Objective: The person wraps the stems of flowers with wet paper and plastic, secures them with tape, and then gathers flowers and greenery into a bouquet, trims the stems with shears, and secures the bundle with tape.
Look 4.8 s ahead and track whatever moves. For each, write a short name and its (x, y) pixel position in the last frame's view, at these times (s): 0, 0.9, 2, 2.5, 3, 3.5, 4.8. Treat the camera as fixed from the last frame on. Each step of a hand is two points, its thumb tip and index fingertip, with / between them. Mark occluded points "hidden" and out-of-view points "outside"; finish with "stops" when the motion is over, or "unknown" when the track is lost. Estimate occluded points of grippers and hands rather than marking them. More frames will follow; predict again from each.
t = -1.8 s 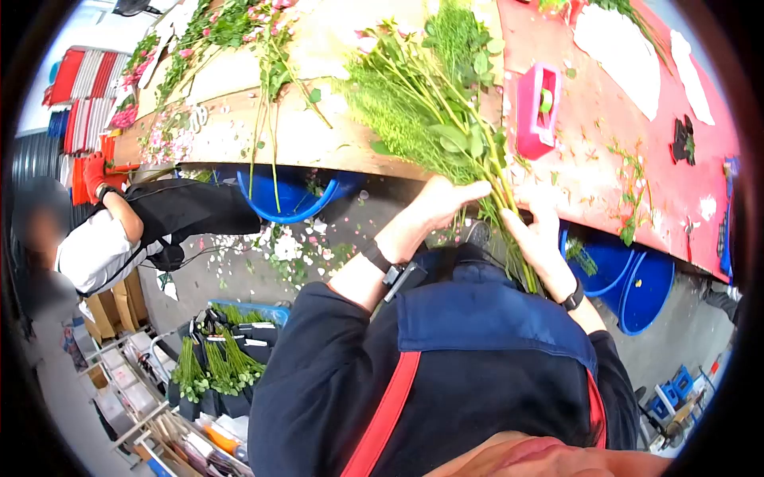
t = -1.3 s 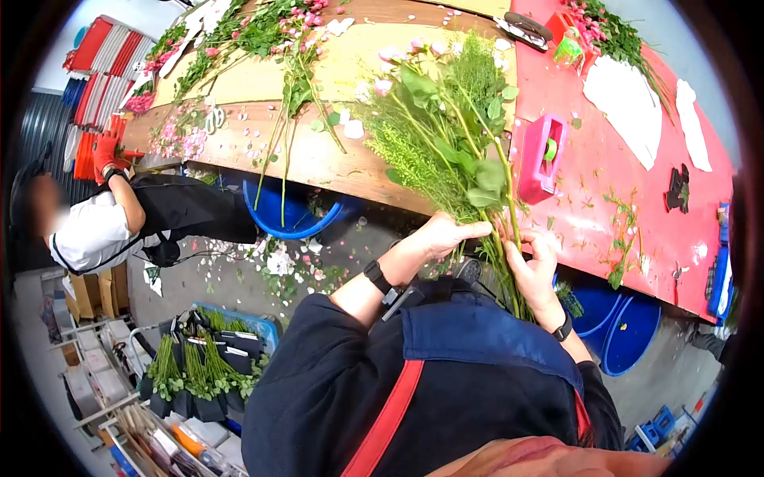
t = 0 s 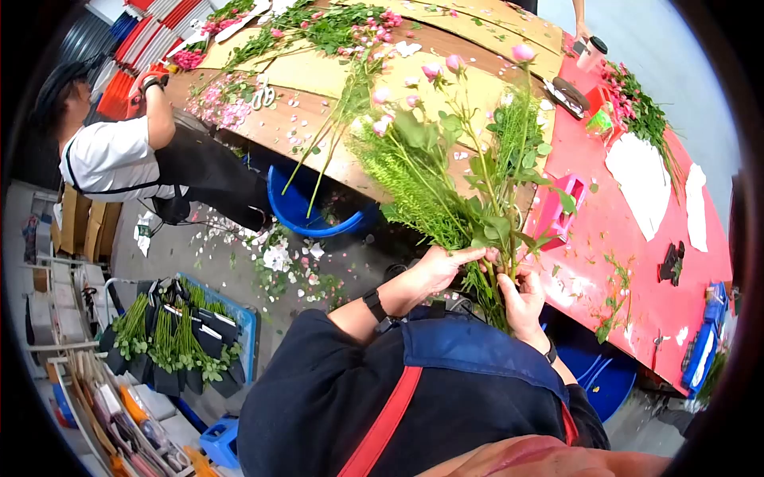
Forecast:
bouquet of roses and greenery: (454, 209) (319, 216) (262, 191) (257, 194) (257, 200) (251, 194) (256, 191)
pink spray rose stem: (516, 191) (400, 159) (295, 128) hidden hidden hidden hidden
thin leafy rose stem: (375, 120) (375, 120) (375, 120) (375, 120) (375, 120) (382, 92) (390, 113)
leafy pink rose stem: (333, 143) (333, 143) (333, 143) (333, 143) (333, 143) (333, 143) (365, 144)
left hand: (482, 252)/(488, 245) (357, 236)/(361, 230) (286, 205)/(293, 200) (284, 209)/(292, 204) (285, 214)/(291, 210) (278, 207)/(287, 205) (281, 204)/(290, 202)
right hand: (499, 279)/(507, 273) (408, 202)/(407, 198) (305, 150)/(302, 159) (298, 220)/(300, 218) (342, 138)/(350, 141) (387, 115)/(395, 116) (356, 151)/(361, 152)

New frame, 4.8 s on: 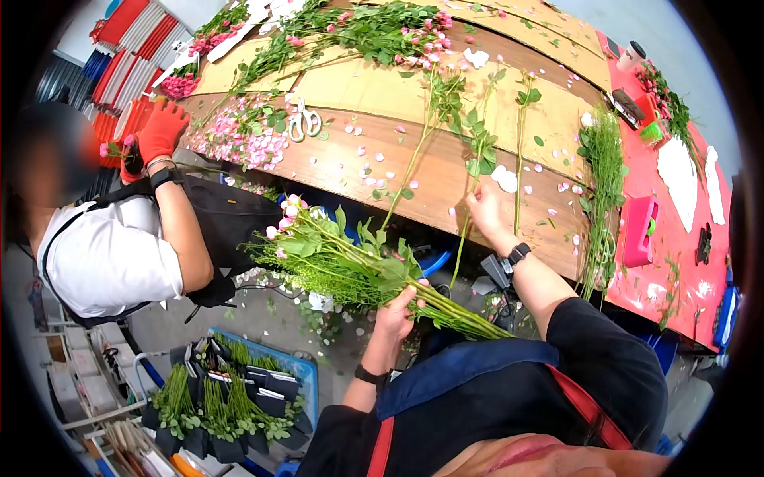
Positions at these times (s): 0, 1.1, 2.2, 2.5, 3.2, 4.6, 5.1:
bouquet of roses and greenery: (364, 272) (359, 273) (402, 260) (405, 261) (422, 255) (553, 281) (578, 290)
leafy pink rose stem: (475, 185) (476, 199) (485, 221) (492, 232) (517, 206) hidden hidden
left hand: (412, 287)/(420, 280) (411, 289)/(415, 278) (474, 292)/(480, 292) (469, 293)/(471, 287) (475, 292)/(485, 282) (587, 356)/(602, 329) (618, 306)/(616, 303)
right hand: (469, 195)/(472, 195) (469, 192)/(479, 190) (504, 301)/(503, 298) (501, 307)/(500, 304) (515, 305)/(511, 297) (595, 319)/(601, 309) (635, 326)/(635, 306)

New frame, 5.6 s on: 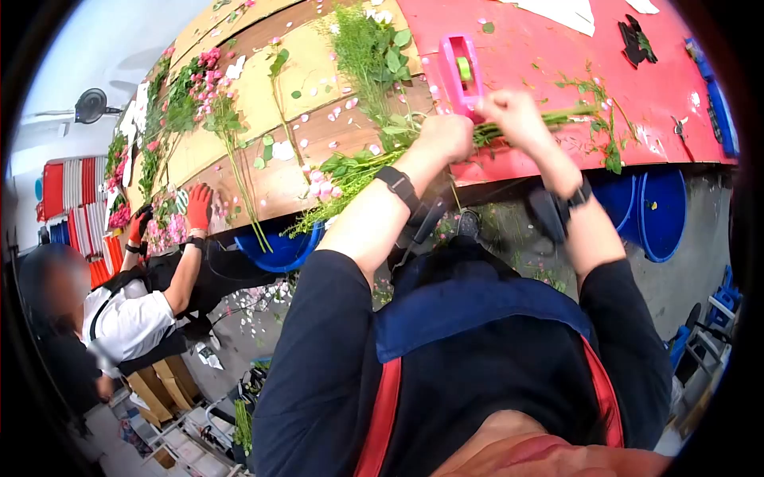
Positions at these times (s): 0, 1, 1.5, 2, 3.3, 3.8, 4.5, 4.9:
bouquet of roses and greenery: (388, 161) (380, 177) (436, 222) (441, 260) (476, 246) (577, 218) (555, 209) (542, 192)
red-handled pruning shears: (680, 131) (680, 131) (680, 131) (680, 131) (680, 131) (680, 131) (684, 150) (667, 214)
left hand: (473, 149)/(460, 139) (454, 143)/(440, 134) (469, 191)/(456, 225) (451, 227)/(448, 276) (535, 240)/(534, 231) (593, 217)/(595, 206) (589, 197)/(584, 198) (574, 193)/(572, 185)
right hand: (477, 111)/(480, 115) (473, 152)/(475, 169) (500, 208)/(490, 206) (461, 239)/(449, 225) (575, 247)/(569, 231) (684, 152)/(686, 128) (681, 151)/(682, 152) (669, 222)/(661, 214)

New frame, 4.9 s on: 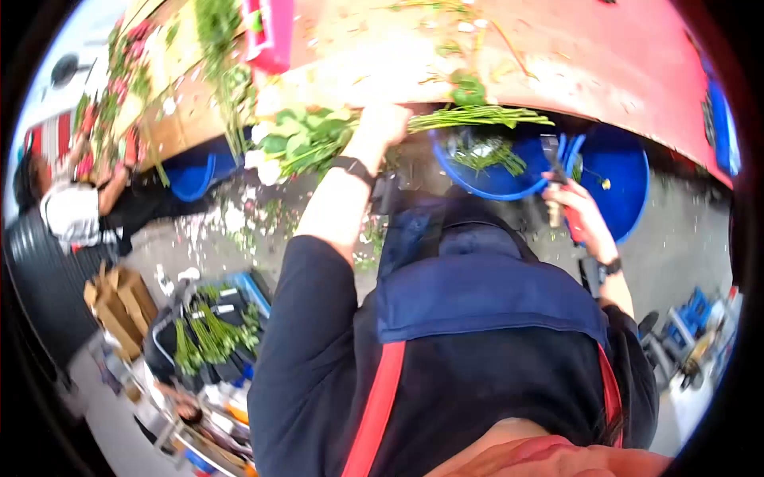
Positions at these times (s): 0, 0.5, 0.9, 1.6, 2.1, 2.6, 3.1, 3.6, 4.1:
bouquet of roses and greenery: (346, 129) (350, 132) (346, 160) (351, 196) (380, 212) (392, 225) (403, 238) (345, 232) (381, 67)
red-handled pruning shears: (556, 179) (501, 169) (501, 181) (502, 192) (503, 194) (503, 190) (505, 186) (584, 66) (586, 64)
left hand: (400, 131)/(401, 122) (402, 133)/(404, 120) (404, 146)/(401, 146) (409, 193)/(399, 179) (412, 221)/(404, 216) (413, 242)/(419, 227) (421, 254)/(415, 249) (396, 218)/(391, 208) (482, 127)/(480, 114)
right hand: (558, 193)/(548, 178) (495, 166)/(493, 166) (493, 189)/(490, 176) (496, 199)/(487, 181) (498, 207)/(490, 180) (501, 203)/(491, 190) (511, 207)/(495, 188) (581, 79)/(595, 58) (508, 155)/(512, 133)

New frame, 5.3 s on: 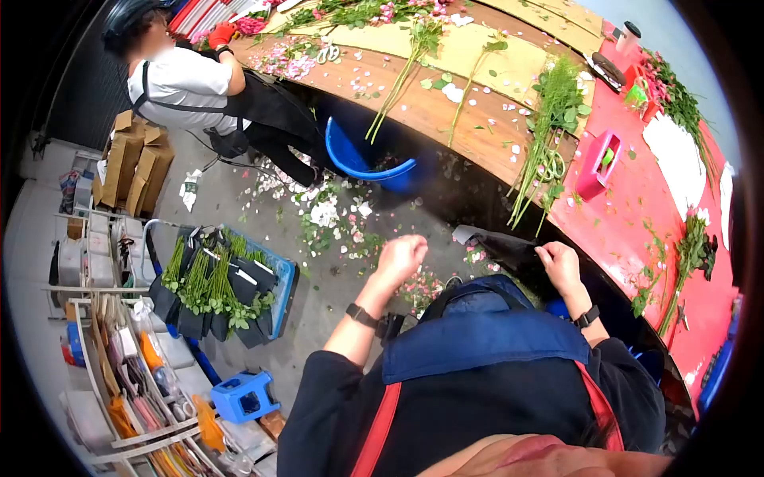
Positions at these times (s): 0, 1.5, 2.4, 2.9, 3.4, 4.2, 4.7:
small bunch of pink roses: (406, 72) (466, 72) (492, 98) (499, 103) (517, 104) (523, 111) (534, 92)
left hand: (424, 249)/(423, 244) (469, 111)/(471, 114) (487, 126)/(489, 130) (501, 128)/(505, 129) (522, 125)/(523, 133) (530, 131)/(533, 137) (539, 113)/(544, 125)
right hand: (540, 251)/(545, 252) (472, 132)/(476, 135) (484, 149)/(482, 152) (522, 167)/(542, 179) (524, 159)/(526, 165) (524, 160)/(532, 161) (522, 159)/(529, 160)

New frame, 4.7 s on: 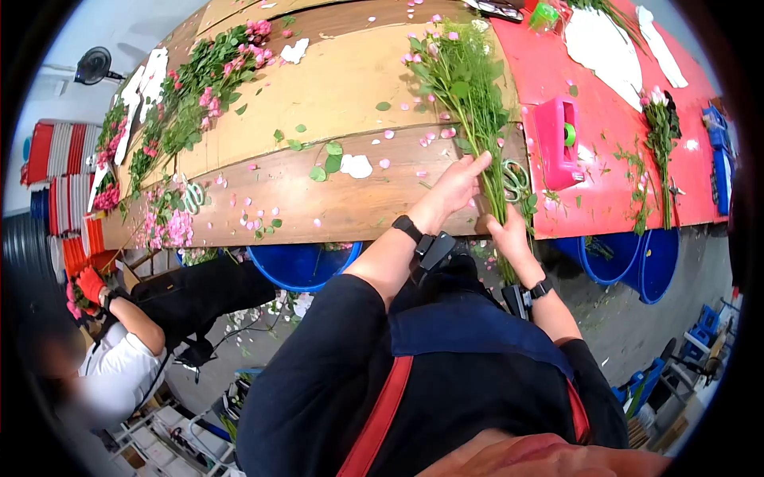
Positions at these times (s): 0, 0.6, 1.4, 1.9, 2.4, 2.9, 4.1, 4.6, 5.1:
bouquet of roses and greenery: (660, 141) (660, 141) (660, 141) (660, 141) (660, 141) (660, 141) (657, 152) (655, 224) (658, 331)
small bunch of pink roses: (460, 119) (428, 156) (395, 121) (423, 115) (397, 121) (419, 143) (509, 173) stops
bunch of feathery greenery with white roses: (483, 119) (473, 137) (424, 106) (452, 105) (407, 119) (429, 140) (492, 162) stops
left hand: (484, 151)/(493, 158) (451, 195)/(464, 180) (462, 172)/(465, 157) (460, 184)/(463, 187) (454, 165)/(458, 172) (452, 162)/(458, 173) (670, 214)/(668, 212) (671, 258)/(671, 256) (650, 295)/(644, 294)
right hand: (489, 216)/(494, 207) (489, 253)/(481, 254) (479, 230)/(487, 235) (501, 204)/(512, 207) (461, 232)/(470, 235) (565, 275)/(569, 271) (642, 350)/(640, 352) (698, 248)/(697, 247) (670, 135)/(667, 125)

